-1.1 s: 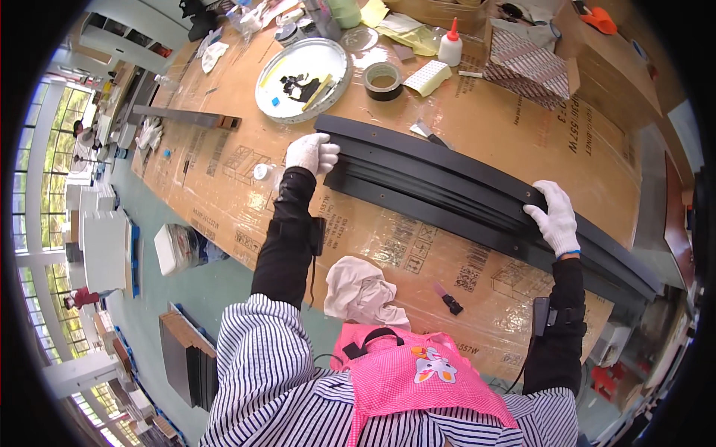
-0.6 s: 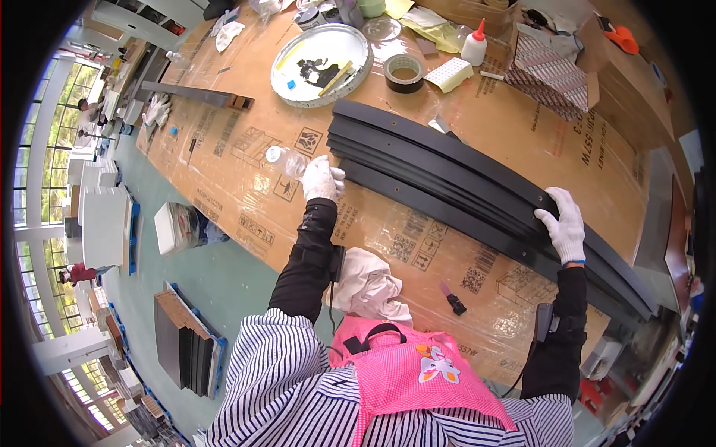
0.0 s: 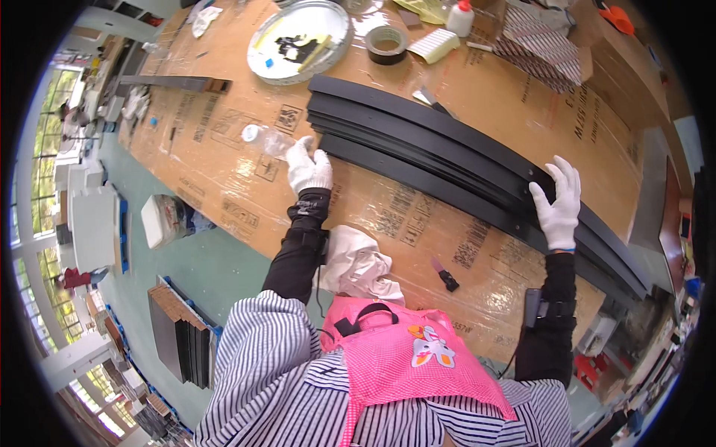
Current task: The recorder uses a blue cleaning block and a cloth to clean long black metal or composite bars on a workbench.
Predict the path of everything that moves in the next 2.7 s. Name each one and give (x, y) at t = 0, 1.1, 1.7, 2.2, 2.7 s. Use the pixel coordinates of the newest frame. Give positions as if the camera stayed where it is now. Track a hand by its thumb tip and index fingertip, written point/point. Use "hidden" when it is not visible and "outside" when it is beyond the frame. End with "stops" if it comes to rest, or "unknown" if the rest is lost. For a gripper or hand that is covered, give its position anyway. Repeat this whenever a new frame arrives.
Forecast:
long black bar: (470, 202) (507, 265) (510, 284) (520, 249) (522, 291)
left hand: (316, 152)/(310, 139) (348, 236)/(343, 212) (328, 216)/(331, 218) (322, 193)/(332, 172) (290, 226)/(296, 219)
right hand: (532, 186)/(544, 168) (554, 276)/(543, 263) (563, 295)/(563, 275) (565, 268)/(554, 260) (580, 317)/(579, 299)

